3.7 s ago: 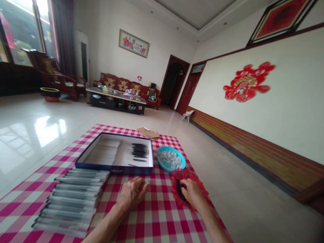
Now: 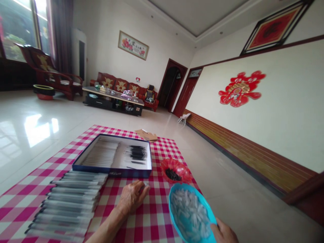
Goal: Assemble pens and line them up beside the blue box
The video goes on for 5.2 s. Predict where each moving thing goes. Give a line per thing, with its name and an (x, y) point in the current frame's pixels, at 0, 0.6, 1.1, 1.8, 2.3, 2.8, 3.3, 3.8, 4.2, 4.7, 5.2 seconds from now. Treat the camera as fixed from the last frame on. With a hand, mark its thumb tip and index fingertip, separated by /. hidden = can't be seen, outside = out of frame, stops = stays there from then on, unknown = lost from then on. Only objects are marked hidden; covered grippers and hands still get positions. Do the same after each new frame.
blue plastic bowl of clear caps: (191, 213) (181, 199) (177, 192) stops
red flower-shaped bowl of black plugs: (176, 171) (170, 164) (168, 160) stops
translucent pen: hidden hidden hidden hidden hidden (137, 170) (139, 170) (139, 171) (138, 172) (131, 177) (130, 178)
small black pen plug: hidden hidden hidden hidden hidden hidden hidden (155, 163) (144, 170) (144, 172) (142, 173)
left hand: (147, 185)/(142, 193) (147, 185)/(143, 192) (148, 186)/(144, 190) (146, 184)/(149, 177) (143, 181)/(148, 173) (135, 173)/(138, 167) (137, 175)/(140, 168) (139, 175)/(142, 169) (138, 175)/(142, 169) (139, 176)/(143, 171) (139, 175)/(143, 173)
right hand: (213, 221)/(209, 226) (201, 206)/(199, 213) (195, 199)/(193, 205) (197, 203)/(195, 208) (192, 179)/(190, 180) (165, 164)/(160, 164) (166, 164)/(161, 165) (156, 162)/(154, 162) (146, 170)/(144, 167) (145, 172)/(142, 170) (144, 173)/(142, 170)

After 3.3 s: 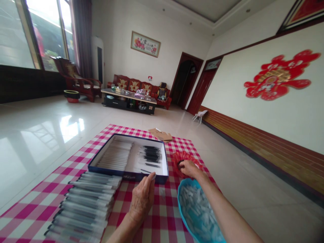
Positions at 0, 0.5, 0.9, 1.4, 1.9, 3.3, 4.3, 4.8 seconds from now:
translucent pen: (154, 176) (155, 178) (153, 178) (145, 183) (145, 184) stops
small black pen plug: hidden (172, 169) (160, 176) (159, 179) (158, 180) (161, 183) hidden hidden
left hand: (152, 182)/(155, 174) (154, 182)/(157, 176) (154, 183)/(158, 176) (154, 183)/(159, 177) (155, 183)/(158, 180) (158, 187)/(161, 185) (158, 187)/(161, 188) (157, 187)/(161, 188)
right hand: (184, 170)/(178, 170) (174, 169)/(171, 167) (163, 177)/(160, 172) (161, 180)/(157, 176) (160, 181)/(158, 176) (164, 178)/(163, 189) (163, 178)/(164, 191) (162, 179)/(165, 194)

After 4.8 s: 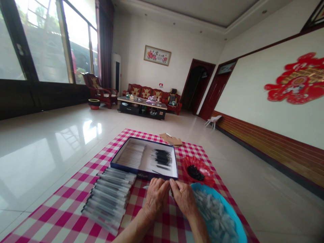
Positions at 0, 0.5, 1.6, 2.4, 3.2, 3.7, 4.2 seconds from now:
translucent pen: (158, 184) (172, 172) (160, 179) (168, 182) (166, 185) (165, 185) (167, 182)
clear pen cap: hidden (174, 195) (170, 188) (176, 176) (172, 181) (170, 181) (173, 177)
left hand: (168, 186)/(171, 188) (169, 186)/(171, 185) (164, 178)/(165, 172) (169, 186)/(173, 179) (170, 185)/(172, 191) (167, 186)/(169, 192) (167, 183)/(170, 187)
right hand: (172, 179)/(174, 194) (186, 172)/(182, 184) (173, 189)/(168, 183) (179, 175)/(178, 174) (173, 178)/(172, 174) (171, 177)/(170, 176) (178, 172)/(177, 168)

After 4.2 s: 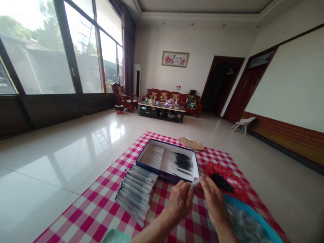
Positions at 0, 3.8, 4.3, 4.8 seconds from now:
translucent pen: hidden (170, 157) (179, 167) (198, 182)
black ink refill: hidden hidden (193, 166) (215, 174)
left hand: (190, 188)/(193, 192) (171, 155)/(173, 155) (182, 165)/(183, 162) (200, 184)/(204, 182)

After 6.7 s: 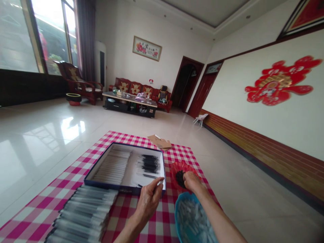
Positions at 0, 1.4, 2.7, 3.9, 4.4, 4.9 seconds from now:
translucent pen: (158, 184) (159, 190) (150, 194) stops
left hand: (162, 184)/(164, 179) (161, 191)/(166, 185) (163, 193)/(161, 200) stops
right hand: (186, 182)/(184, 183) (166, 188)/(164, 184) (168, 188)/(168, 198) (167, 189)/(166, 199) stops

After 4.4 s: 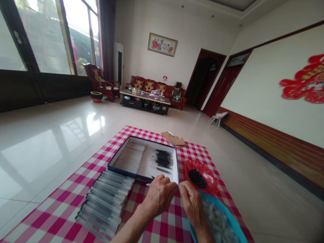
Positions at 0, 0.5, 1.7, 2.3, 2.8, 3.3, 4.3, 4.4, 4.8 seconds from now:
translucent pen: (163, 186) (163, 186) (164, 169) (171, 183) (177, 185) (175, 186) (173, 187) (172, 185) (141, 194)
clear pen cap: hidden hidden hidden hidden (190, 183) (182, 182) (179, 181) (178, 181) (150, 193)
left hand: (176, 188)/(175, 193) (175, 188)/(175, 191) (169, 173)/(166, 163) (175, 184)/(178, 181) (180, 187)/(184, 185) (179, 187)/(181, 192) (176, 186)/(176, 198) (176, 187)/(176, 198) (140, 195)/(146, 194)
right hand: (181, 185)/(178, 192) (180, 185)/(179, 194) (200, 195)/(195, 192) (200, 201)/(197, 203) (192, 183)/(192, 178) (184, 182)/(184, 179) (182, 180)/(176, 176) unknown

